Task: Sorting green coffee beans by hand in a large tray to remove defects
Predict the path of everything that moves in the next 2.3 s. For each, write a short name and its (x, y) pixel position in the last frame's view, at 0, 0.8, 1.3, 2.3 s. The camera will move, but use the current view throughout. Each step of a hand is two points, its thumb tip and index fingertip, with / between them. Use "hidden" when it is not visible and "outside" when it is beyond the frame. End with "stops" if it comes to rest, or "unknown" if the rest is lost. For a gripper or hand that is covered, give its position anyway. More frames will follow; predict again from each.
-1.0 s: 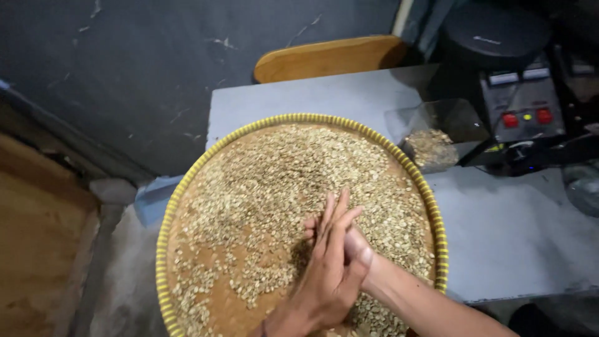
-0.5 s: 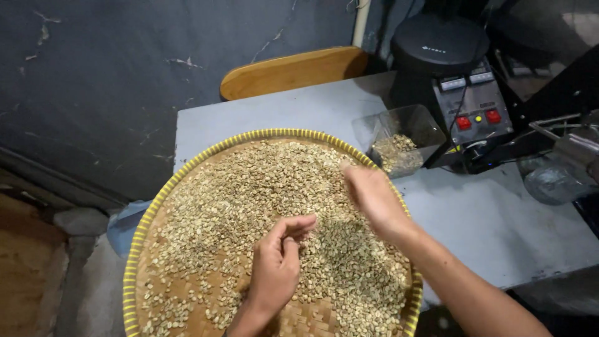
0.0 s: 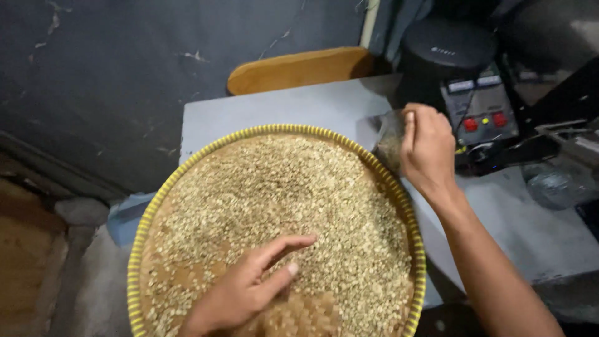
left hand: (298, 267)/(315, 237) outside/(118, 323) (159, 320)/(156, 336) (159, 335)/outside
right hand: (410, 116)/(403, 114) (256, 256)/(247, 251) (265, 240)/(261, 239) (215, 245)/(207, 236)

